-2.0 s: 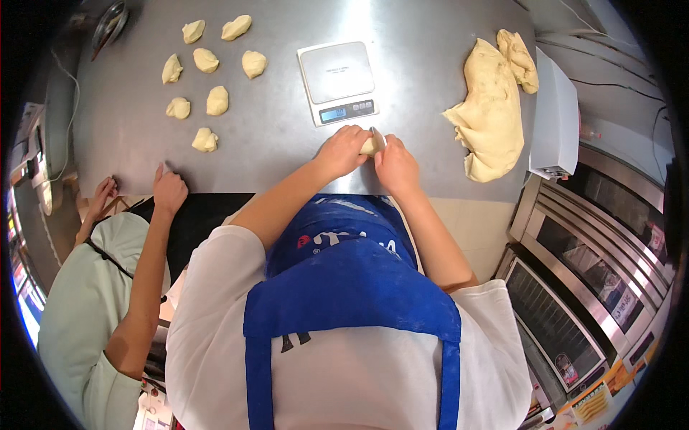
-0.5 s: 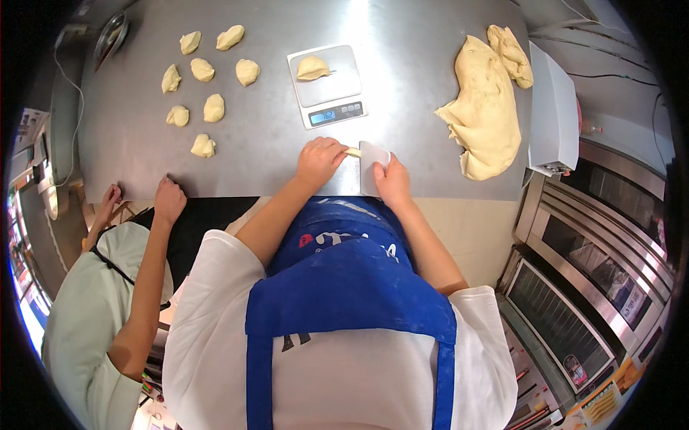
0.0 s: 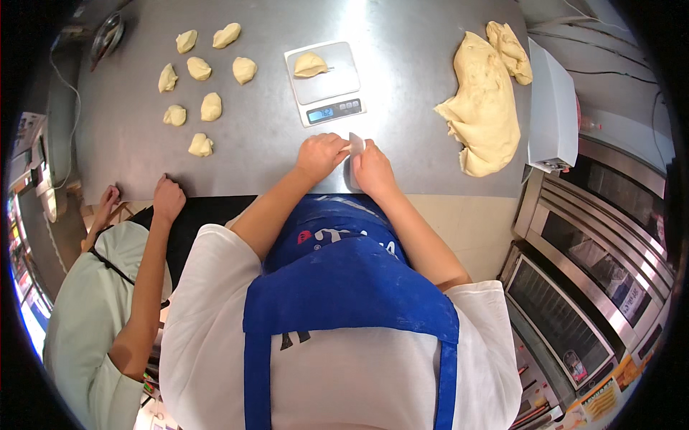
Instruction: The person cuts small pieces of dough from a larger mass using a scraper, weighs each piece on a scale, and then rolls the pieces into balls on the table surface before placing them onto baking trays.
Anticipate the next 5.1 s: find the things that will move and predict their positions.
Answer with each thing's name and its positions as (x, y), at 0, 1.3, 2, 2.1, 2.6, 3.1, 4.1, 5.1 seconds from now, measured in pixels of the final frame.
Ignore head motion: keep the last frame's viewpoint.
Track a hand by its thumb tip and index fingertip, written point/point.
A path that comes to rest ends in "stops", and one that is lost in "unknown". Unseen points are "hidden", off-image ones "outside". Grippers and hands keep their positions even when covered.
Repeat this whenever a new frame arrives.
white plastic dough scraper: (356, 145) (368, 165) (380, 169) (383, 167) (369, 161) (470, 109) (468, 29) (454, 40)
small dough piece: (310, 64) (310, 64) (297, 54) (243, 61) (137, 129) stops
tiny dough scrap: (347, 148) (305, 78) stops
left hand: (345, 149)/(345, 142) (343, 139)/(347, 124) (302, 55)/(294, 46) (230, 56)/(239, 49) (300, 120)/(297, 107) (321, 75)/(309, 55) (464, 56)/(444, 46) (370, 17)/(350, 19)
right hand: (357, 152)/(363, 142) (374, 160)/(380, 153) (386, 166)/(391, 157) (391, 167)/(395, 158) (375, 156)/(380, 151) (482, 102)/(483, 95) (465, 34)/(467, 32) (456, 40)/(458, 40)

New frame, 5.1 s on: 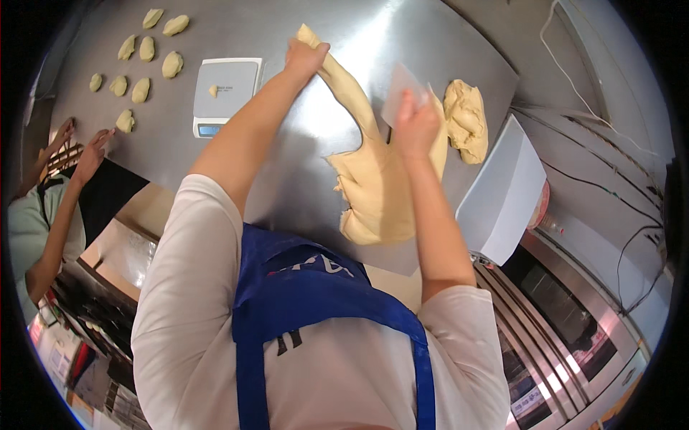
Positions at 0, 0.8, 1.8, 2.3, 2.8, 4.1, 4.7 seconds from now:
white plastic dough scraper: (403, 95) (382, 130) (376, 181) (371, 180) (342, 197) (388, 226) (332, 210)
long dough strip: (347, 91) (335, 135) (317, 160) (292, 197) (292, 184) (278, 183) (280, 216)
left hand: (330, 41)/(311, 37) (318, 116)/(325, 112) (348, 175)/(359, 166) (296, 183)/(304, 174) (329, 215)/(331, 206) (371, 256)/(382, 244) (291, 250)/(281, 225)
right hand: (404, 96)/(410, 96) (382, 128)/(389, 124) (379, 182)/(383, 179) (374, 176)/(377, 173) (350, 197)/(350, 193) (385, 229)/(392, 229) (331, 212)/(334, 208)

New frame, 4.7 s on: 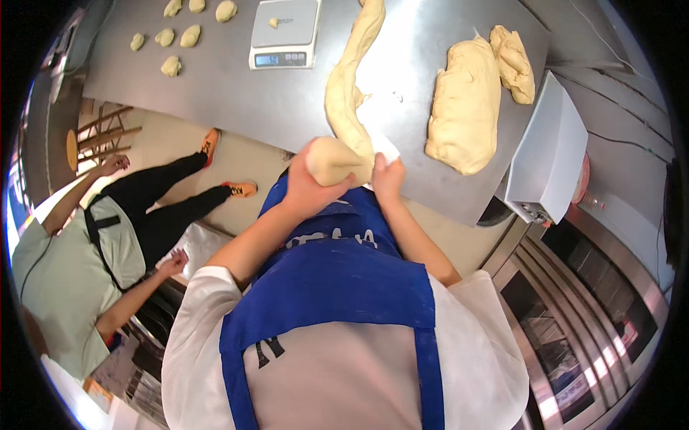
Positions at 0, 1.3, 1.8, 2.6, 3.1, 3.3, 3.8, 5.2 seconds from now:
white plastic dough scraper: (384, 148) (384, 96) stops
small dough piece: (138, 42) (138, 42) (147, 51) (110, 67) (113, 58) (113, 67) (109, 67) (112, 62)
small dough piece: (165, 38) (165, 38) (165, 38) (166, 41) (140, 44) (137, 63) (136, 58) (137, 51)
long dough strip: (342, 113) (269, 113) (267, 86) stops
left hand: (350, 172)/(337, 145) (205, 116)/(207, 100) (155, 58)/(159, 46) (116, 69)/(121, 60) (128, 42)/(132, 36) (124, 62)/(124, 62) (127, 63)/(126, 62) (133, 60)/(127, 58)
right hand: (383, 151)/(385, 150) (331, 55)/(348, 33) (171, 59)/(174, 42) (174, 47)/(181, 38) (146, 43)/(149, 34) (145, 67)/(148, 59) (142, 62)/(145, 57) (140, 51)/(142, 47)

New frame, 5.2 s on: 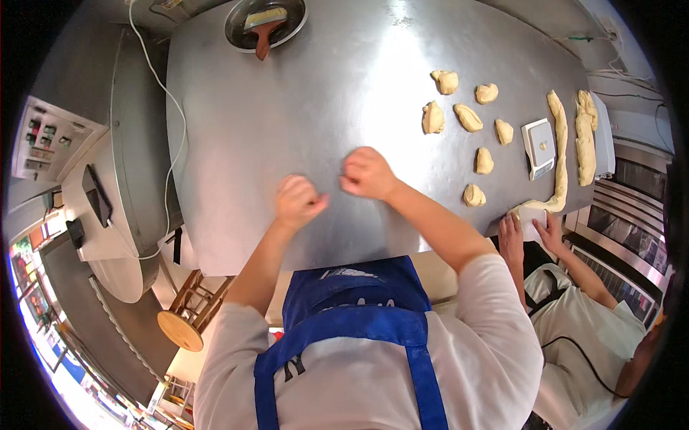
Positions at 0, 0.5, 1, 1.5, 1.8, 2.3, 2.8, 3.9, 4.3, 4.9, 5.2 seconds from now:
small dough piece: (300, 196) (306, 179) (293, 153) (307, 183) (297, 206) (299, 199) (298, 172) (289, 182) (290, 170) (278, 173) (284, 149)
small dough piece: (362, 172) (342, 150) (357, 118) (358, 172) (374, 189) (365, 168) (348, 140) (378, 160) (351, 140) (363, 136) (338, 123)
left hand: (324, 185)/(315, 184) (324, 176)/(315, 172) (299, 155)/(290, 141) (325, 187)/(314, 174) (327, 206)/(315, 193) (321, 191)/(313, 183) (319, 170)/(309, 168) (304, 184)/(296, 174) (311, 170)/(302, 167) (297, 166)/(285, 166) (302, 149)/(292, 147)
right hand: (340, 170)/(351, 164) (334, 157)/(341, 149) (349, 119)/(351, 102) (344, 176)/(349, 169) (357, 181)/(364, 174) (348, 163)/(355, 159) (337, 142)/(344, 138) (366, 162)/(376, 152) (342, 146)/(350, 137) (352, 143)/(359, 134) (332, 128)/(334, 119)

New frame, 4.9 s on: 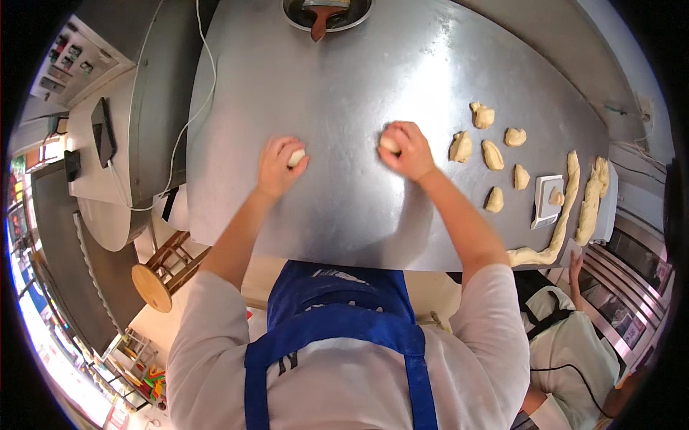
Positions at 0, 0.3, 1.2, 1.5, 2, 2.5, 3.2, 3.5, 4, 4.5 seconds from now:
small dough piece: (296, 157) (309, 134) (307, 129) (308, 149) (289, 132) (320, 234) (382, 402) (389, 423) outside outside
small dough piece: (390, 143) (368, 123) (365, 109) (370, 127) (385, 101) (377, 306) outside (377, 428) outside outside
left hand: (314, 154)/(303, 151) (323, 138)/(314, 134) (323, 130)/(315, 129) (319, 133)/(314, 129) (300, 133)/(295, 116) (336, 217)/(340, 223) (384, 402)/(385, 398) (387, 423)/(389, 419) (381, 429)/outside outside
right hand: (376, 146)/(386, 140) (360, 126)/(365, 118) (361, 108)/(366, 103) (356, 123)/(365, 118) (380, 113)/(385, 83) (371, 302)/(386, 299) outside (378, 424)/(379, 429) outside outside

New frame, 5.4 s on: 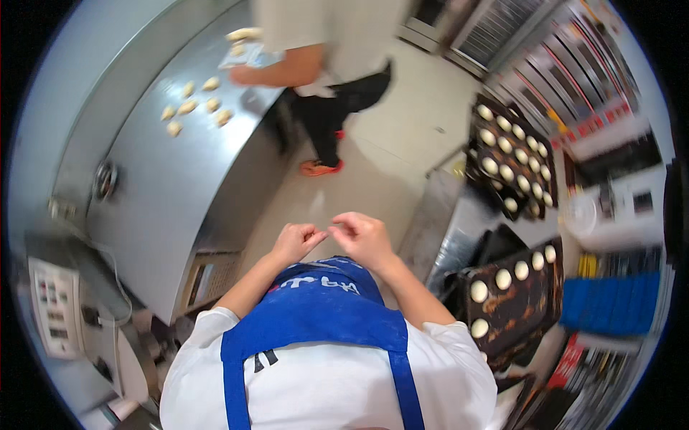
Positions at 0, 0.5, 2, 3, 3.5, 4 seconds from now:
small dough piece: (223, 117) (223, 117) (223, 117) (223, 117) (210, 146) (202, 156)
small dough piece: (235, 51) (235, 51) (235, 51) (202, 210) (165, 239) (167, 230)
left hand: (320, 233)/(313, 234) (189, 221)/(202, 210) (133, 216)/(148, 199) (185, 209)/(192, 199) (173, 239)/(164, 238) (161, 221)/(161, 221)
right hand: (329, 228)/(335, 221) (183, 246)/(167, 231) (146, 218)/(146, 204) (201, 175)/(197, 158) (213, 156)/(211, 147) (198, 161)/(200, 154)

